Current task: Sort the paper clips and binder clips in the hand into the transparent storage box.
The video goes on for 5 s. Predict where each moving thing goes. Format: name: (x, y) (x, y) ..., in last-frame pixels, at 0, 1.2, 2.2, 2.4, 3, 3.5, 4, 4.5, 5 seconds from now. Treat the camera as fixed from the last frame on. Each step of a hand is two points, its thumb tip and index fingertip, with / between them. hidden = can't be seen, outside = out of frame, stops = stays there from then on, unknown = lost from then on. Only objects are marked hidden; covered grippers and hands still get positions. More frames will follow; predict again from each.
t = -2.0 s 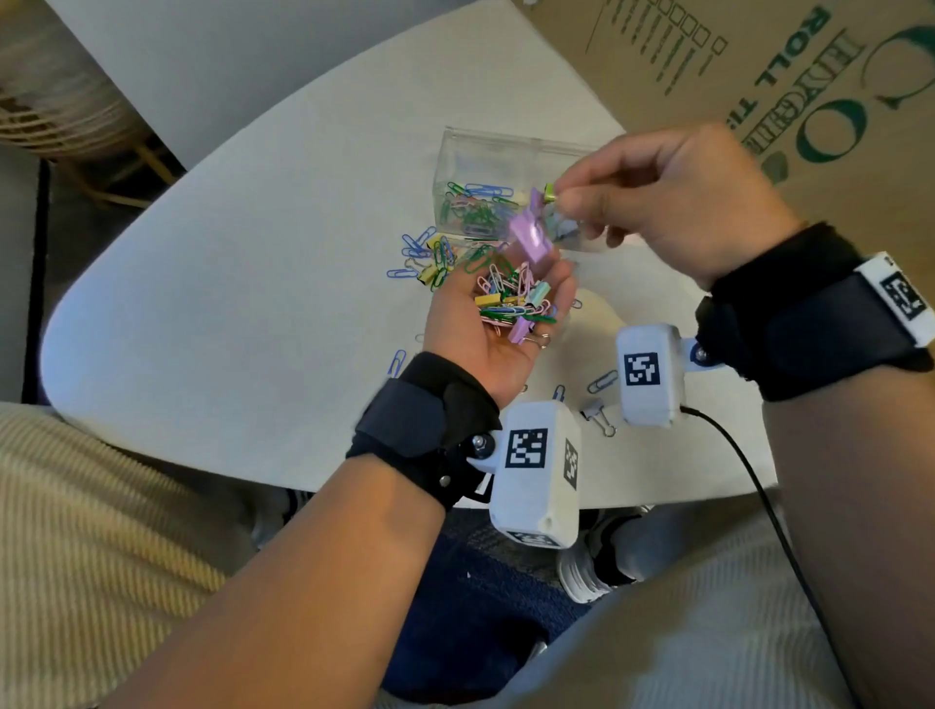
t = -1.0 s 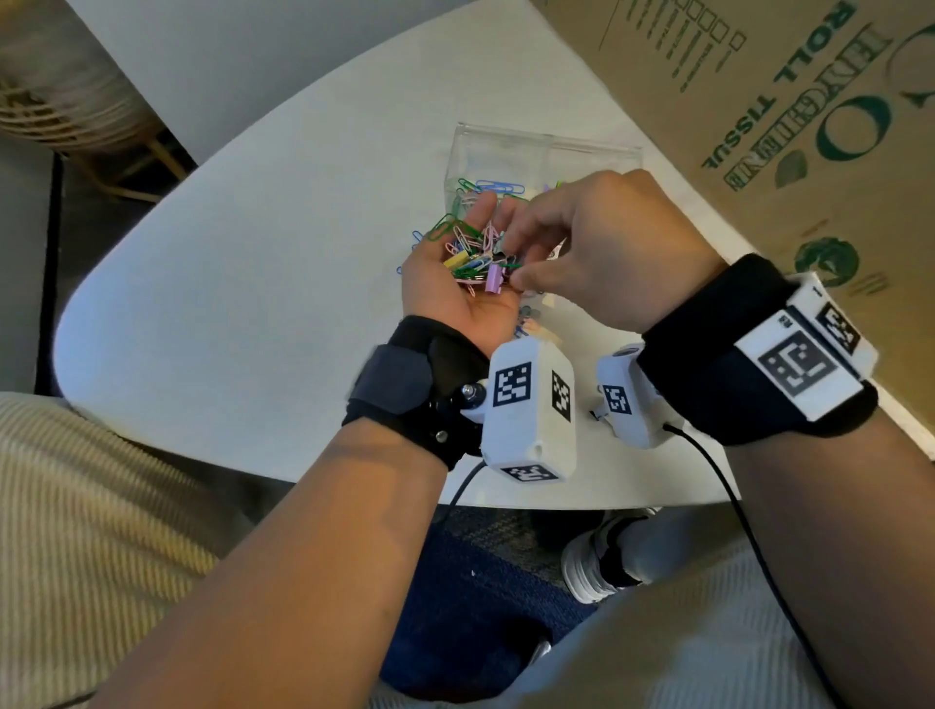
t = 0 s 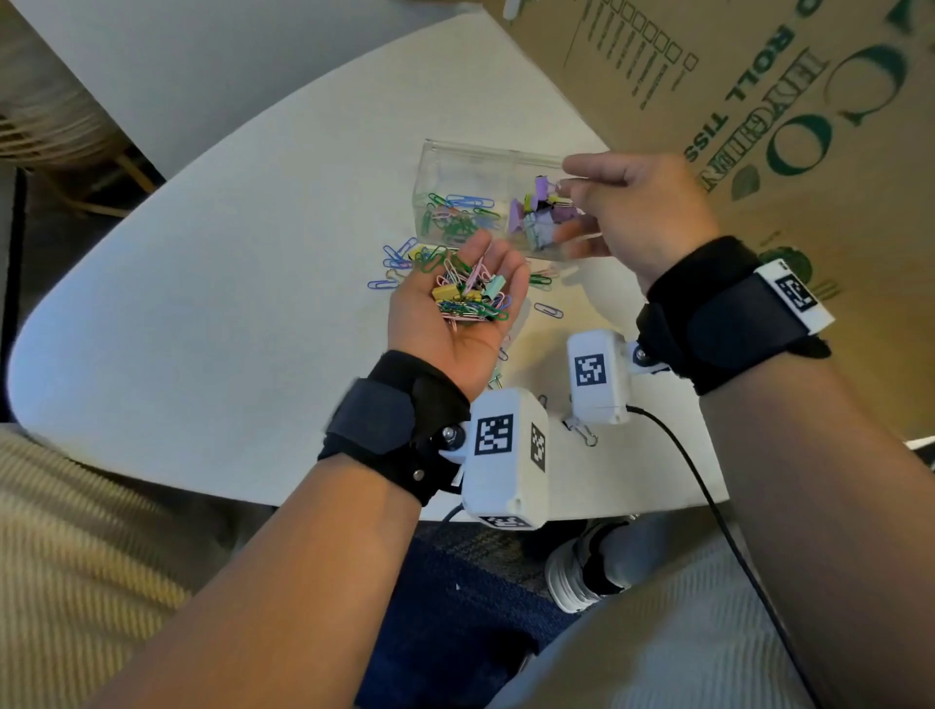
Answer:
bunch of colorful paper clips: (469, 289) (457, 291) (467, 284) (464, 285) (464, 282) (467, 280) (449, 285) (464, 285) (477, 282)
small purple binder clip: (542, 189) hidden (522, 190) stops
yellow binder clip: (446, 292) (456, 261) hidden hidden hidden hidden hidden hidden hidden
mint green binder clip: (494, 287) hidden hidden (497, 279) (594, 192) hidden hidden hidden hidden
small yellow binder clip: hidden hidden (471, 283) (467, 283) (461, 284) (466, 279) (464, 279) (473, 254) (485, 221)
left hand: (447, 258)/(491, 240) (452, 253)/(483, 233) (450, 251)/(488, 227) (445, 253)/(481, 229) (442, 250)/(491, 228) (448, 248)/(481, 224) (442, 250)/(471, 232) (449, 245)/(480, 224) (466, 237)/(493, 216)
right hand: (573, 190)/(562, 169) (441, 287)/(456, 263) (492, 279)/(468, 255) (486, 297)/(467, 258) (590, 184)/(584, 165) (490, 314)/(454, 261) (451, 300)/(449, 280) (449, 251)/(471, 238) (469, 246)/(502, 220)

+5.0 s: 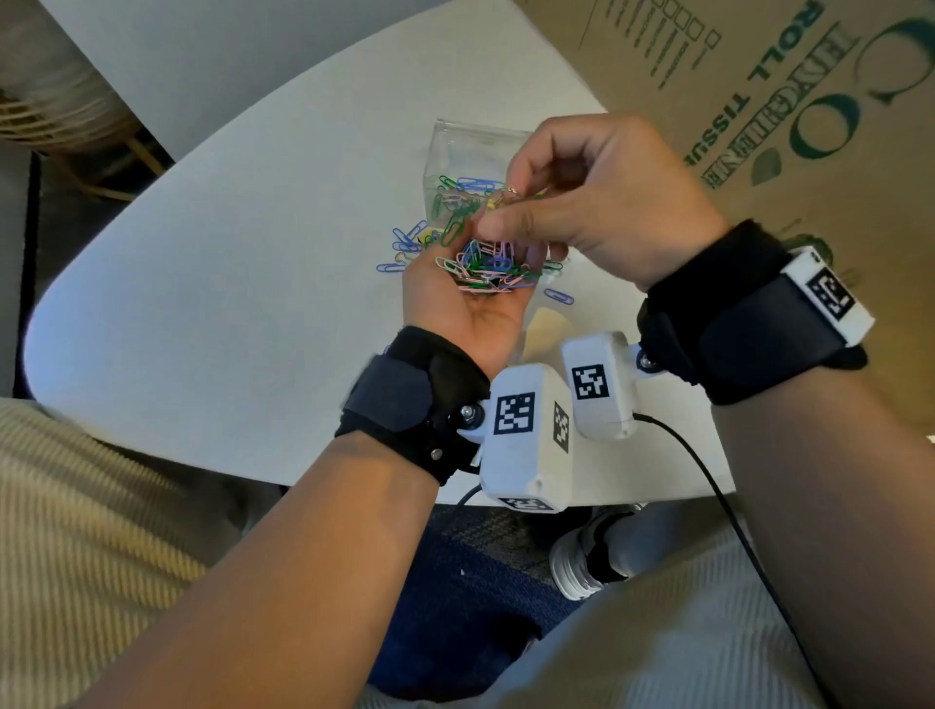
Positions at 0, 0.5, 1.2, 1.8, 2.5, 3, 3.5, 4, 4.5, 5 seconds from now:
bunch of colorful paper clips: (486, 266) (472, 260) (456, 267) (449, 264) (477, 271) (466, 250) (446, 257) (411, 253) (416, 262) (431, 273)
small yellow binder clip: (495, 202) (601, 158) hidden hidden hidden hidden hidden hidden hidden hidden
left hand: (476, 220)/(504, 198) (450, 223)/(494, 198) (447, 233)/(487, 205) (448, 234)/(481, 211) (459, 238)/(502, 215) (459, 225)/(485, 208) (432, 219)/(468, 194) (395, 219)/(433, 193) (409, 222)/(444, 204) (416, 228)/(458, 203)
right hand: (479, 228)/(513, 201) (601, 151)/(592, 135) (478, 275)/(483, 275) (464, 283)/(458, 266) (586, 132)/(572, 133) (477, 271)/(457, 231) (480, 256)/(469, 242) (467, 155)/(467, 139) (426, 258)/(416, 250) (459, 140)/(459, 125)

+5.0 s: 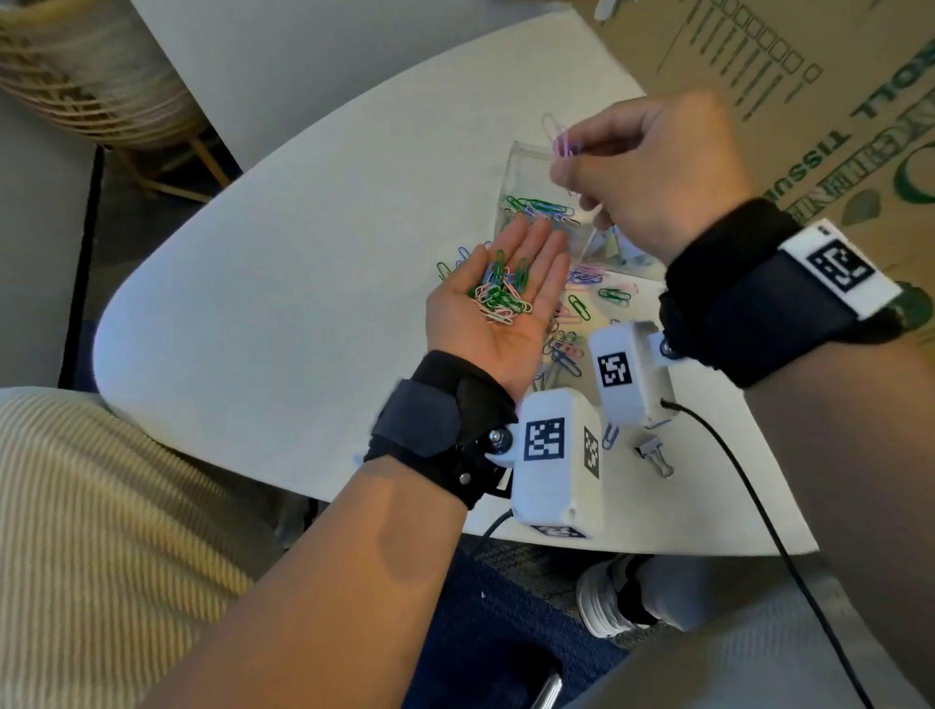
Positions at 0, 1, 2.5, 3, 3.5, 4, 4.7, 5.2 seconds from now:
bunch of colorful paper clips: (501, 295) (500, 290) (491, 287) (486, 293) (485, 286) (476, 281) (481, 275) (498, 295)
left hand: (490, 249)/(537, 227) (483, 244)/(534, 220) (467, 242)/(519, 216) (471, 251)/(522, 230) (460, 248)/(509, 219) (461, 240)/(513, 214) (466, 238)/(513, 217) (495, 250)/(534, 236)
right hand: (549, 165)/(550, 150) (527, 261)/(528, 244) (507, 274)/(500, 252) (535, 160)/(547, 147) (484, 321)/(476, 291) (502, 261)/(492, 241) (482, 285)/(490, 273) (497, 310)/(491, 295)

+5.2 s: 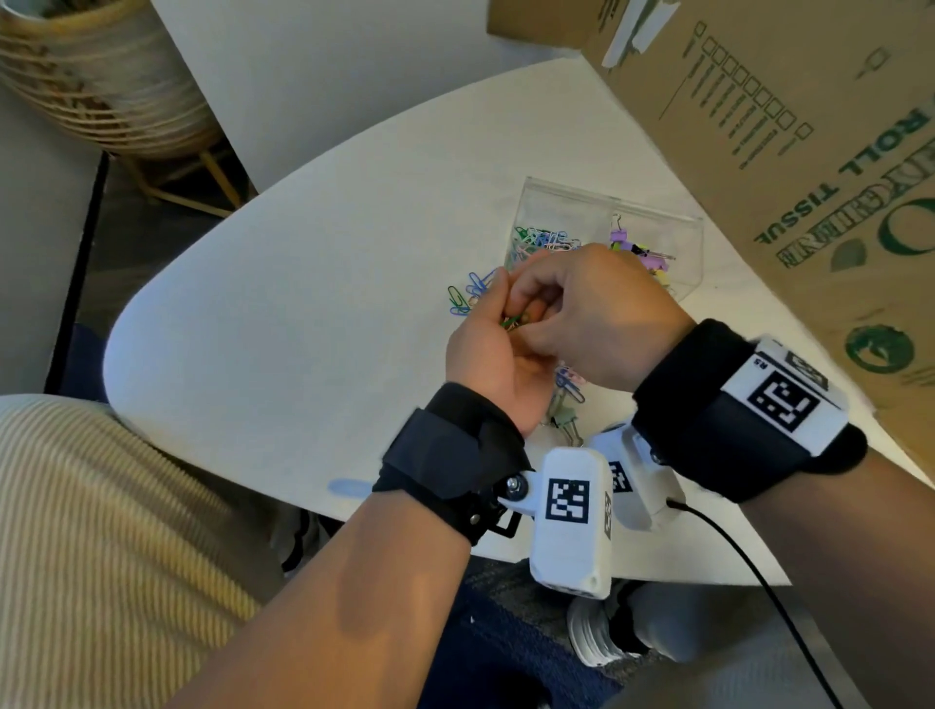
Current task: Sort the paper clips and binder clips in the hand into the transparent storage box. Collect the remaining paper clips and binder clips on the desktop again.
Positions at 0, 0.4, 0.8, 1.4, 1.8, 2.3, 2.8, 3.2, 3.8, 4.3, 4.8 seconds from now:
bunch of colorful paper clips: (511, 322) (510, 314) (565, 210) hidden hidden hidden hidden hidden hidden hidden hidden
pile of mixed paper clips and binder clips: (564, 392) (564, 392) (564, 392) (564, 392) (564, 392) (541, 336) (520, 354) (538, 374) (544, 360) (535, 347) (563, 321)
lime green binder clip: hidden hidden hidden hidden hidden hidden hidden (525, 372) (542, 356) (543, 339) hidden
left hand: (509, 278)/(548, 267) (503, 275)/(545, 267) (484, 253)/(512, 241) (562, 446)/(547, 427) (535, 406)/(547, 394) (515, 322)/(500, 274) (496, 352)/(506, 295) (473, 405)/(531, 339) (542, 391)/(537, 327) (515, 368)/(522, 336) (511, 283)/(523, 268)
right hand: (511, 336)/(506, 322) (510, 330)/(497, 315) (551, 226)/(556, 209) (602, 429)/(626, 425) (573, 448)/(627, 474) (549, 358)/(559, 278) (512, 346)/(523, 302) (548, 386)/(549, 300) (534, 439)/(542, 337) (525, 390)/(521, 337) (544, 333)/(550, 318)

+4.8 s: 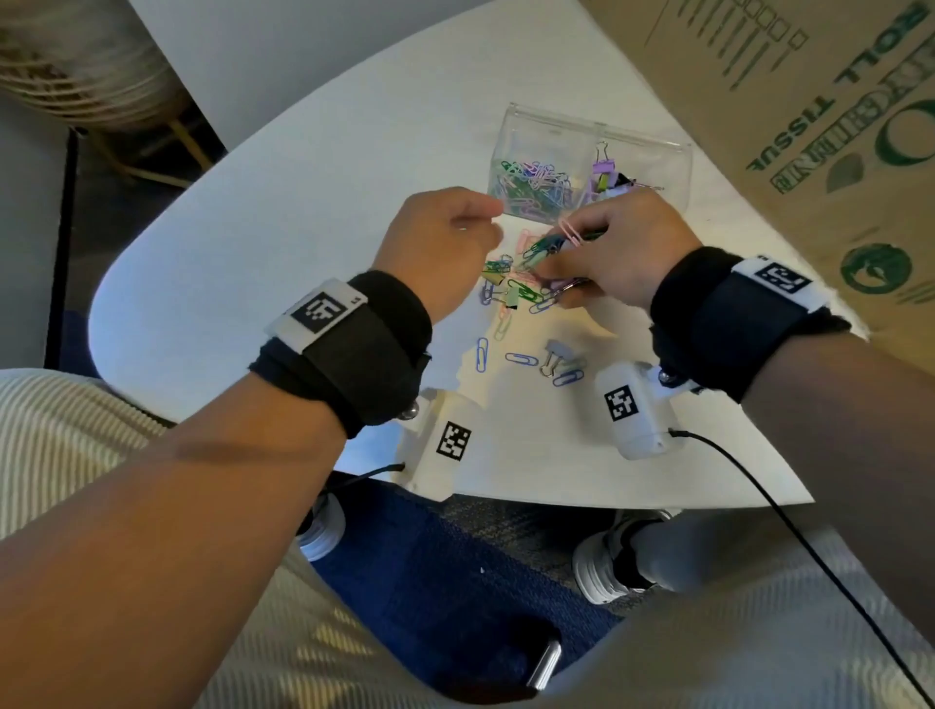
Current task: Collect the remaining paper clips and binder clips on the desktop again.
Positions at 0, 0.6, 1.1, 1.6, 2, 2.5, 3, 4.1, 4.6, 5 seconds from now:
pile of mixed paper clips and binder clips: (549, 257) (566, 257) (553, 251) (566, 255) (575, 268) (557, 265) (557, 257) (545, 239) (552, 249) (562, 251)
lime green binder clip: hidden hidden (571, 245) (595, 238) hidden hidden hidden hidden hidden hidden
small yellow binder clip: hidden hidden (546, 253) (551, 261) (562, 278) (559, 253) (610, 164) hidden hidden hidden
left hand: (495, 223)/(506, 207) (552, 224)/(604, 213) (541, 221)/(586, 200) (548, 226)/(590, 213) (550, 241)/(602, 228) (536, 224)/(583, 209) (538, 217)/(581, 200) (520, 200)/(571, 179) (535, 212)/(573, 192) (540, 211)/(590, 190)
right hand: (532, 275)/(537, 259) (543, 287)/(511, 250) (590, 209)/(582, 192) (594, 224)/(576, 214) (656, 152)/(667, 114) (556, 265)/(552, 246) (619, 171)/(621, 160) (584, 232)/(563, 214) (591, 217)/(583, 212) (593, 200)/(590, 180)

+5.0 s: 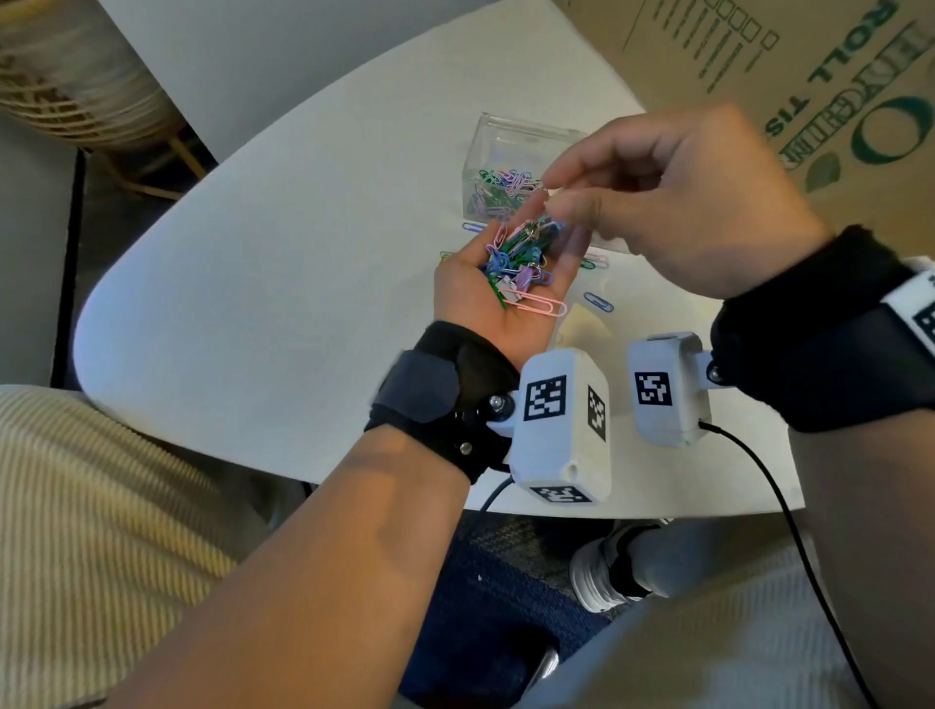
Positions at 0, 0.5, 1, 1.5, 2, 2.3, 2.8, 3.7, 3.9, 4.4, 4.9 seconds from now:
pile of mixed paper clips and binder clips: (520, 260) (525, 276) (505, 262) (508, 264) (506, 273) (503, 274) (506, 274) (498, 262) (494, 261) (491, 268) (518, 255)
lavender binder clip: (524, 276) (530, 290) hidden hidden hidden hidden (537, 178) hidden hidden hidden hidden
small pink binder clip: (507, 289) (513, 300) (510, 291) (508, 282) (509, 295) (513, 291) (514, 293) hidden hidden (510, 277) (535, 189)
left hand: (509, 220)/(556, 197) (517, 232)/(564, 217) (506, 230)/(545, 215) (495, 231)/(532, 205) (495, 238)/(532, 213) (492, 246)/(531, 220) (492, 247)/(531, 222) (490, 227)/(533, 196) (486, 228)/(525, 196) (494, 230)/(525, 216) (507, 217)/(540, 191)
right hand: (552, 208)/(549, 188) (617, 170)/(615, 165) (511, 293)/(516, 287) (527, 256)/(524, 250) (519, 259)/(531, 263) (506, 297)/(531, 302) (561, 172)/(568, 158) (498, 279)/(523, 281) (503, 283)/(520, 272) (497, 292)/(496, 264) (526, 208)/(534, 181)

